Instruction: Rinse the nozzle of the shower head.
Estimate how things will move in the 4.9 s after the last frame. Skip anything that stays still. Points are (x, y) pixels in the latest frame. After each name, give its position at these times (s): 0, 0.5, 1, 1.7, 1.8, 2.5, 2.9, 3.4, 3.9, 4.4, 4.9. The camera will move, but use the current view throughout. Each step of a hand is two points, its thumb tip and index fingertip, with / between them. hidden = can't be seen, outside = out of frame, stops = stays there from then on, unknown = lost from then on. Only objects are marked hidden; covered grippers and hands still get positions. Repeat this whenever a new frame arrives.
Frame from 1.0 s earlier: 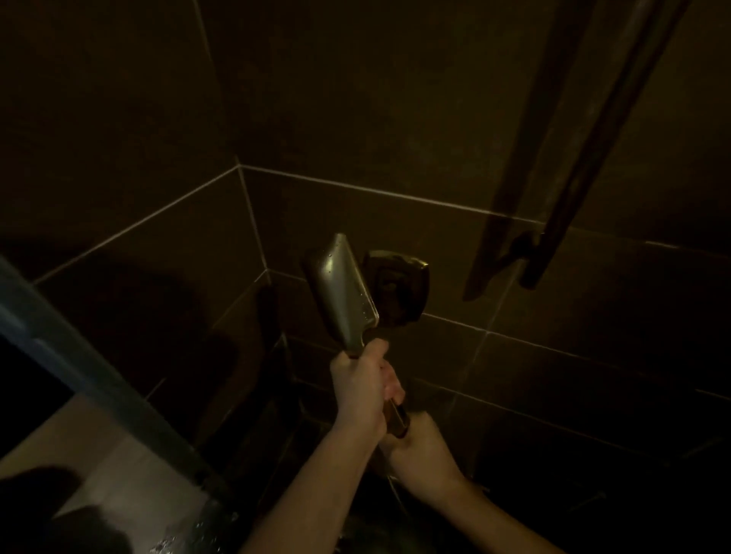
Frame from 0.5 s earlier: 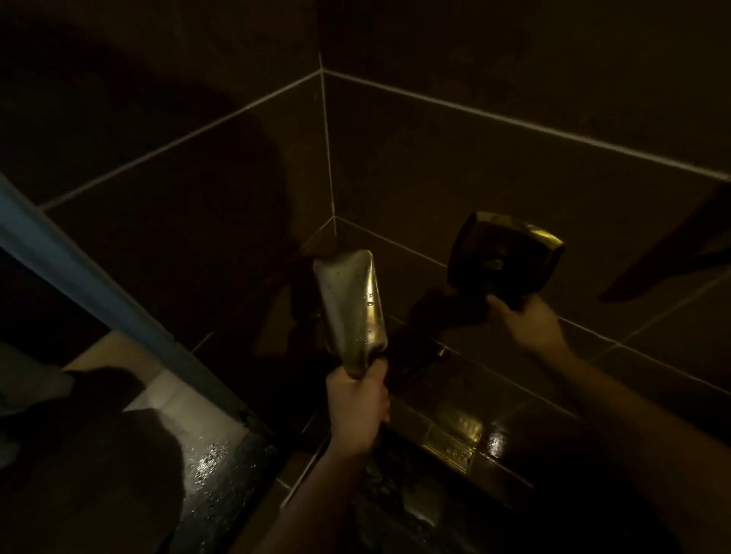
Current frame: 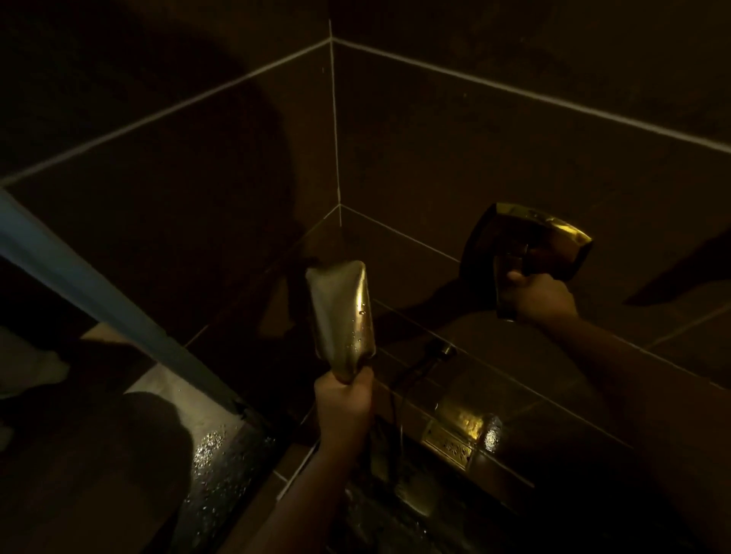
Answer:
gold handheld shower head: (342, 318) (324, 360) (320, 405) (357, 428) (357, 432) (373, 423) (377, 422) (383, 412) (396, 410) stops
left hand: (367, 372)/(369, 383) (350, 404)/(346, 407) (346, 437)/(343, 447) (376, 478)/(375, 487) (379, 478)/(378, 489) (389, 477)/(390, 488) (395, 474)/(395, 489) (406, 459)/(408, 471) (415, 467)/(416, 466) (415, 466)/(413, 469) (420, 454)/(414, 462)
right hand: (510, 282)/(512, 293) (514, 291)/(516, 292) (509, 287)/(516, 289) (508, 293)/(514, 288) (507, 294)/(514, 288) (509, 294)/(507, 278) (512, 293)/(508, 274) (515, 300)/(505, 277) (502, 304)/(507, 303) (506, 306)/(512, 305) (512, 307)/(518, 301)

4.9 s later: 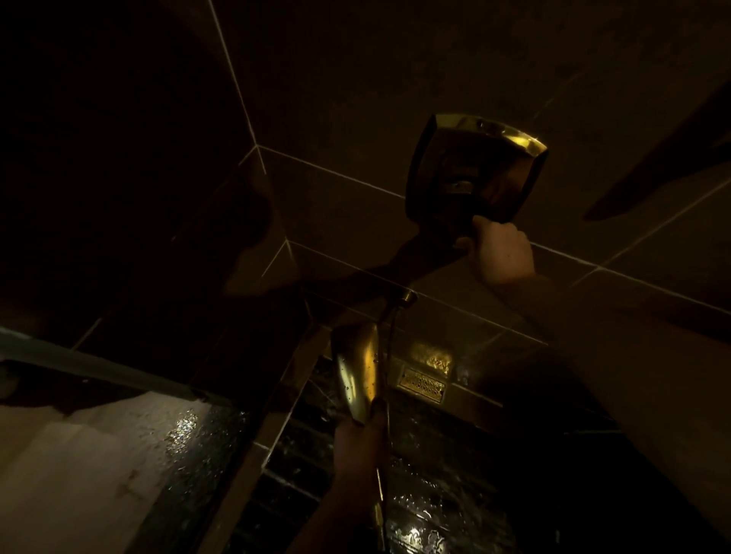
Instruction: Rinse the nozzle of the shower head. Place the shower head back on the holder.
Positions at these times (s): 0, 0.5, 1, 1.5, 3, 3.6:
gold handheld shower head: (358, 369) (518, 332) outside hidden hidden hidden
left hand: (385, 411)/(380, 419) (506, 405)/(505, 407) outside unknown
right hand: (467, 241)/(472, 234) (501, 464)/(499, 427) outside unknown

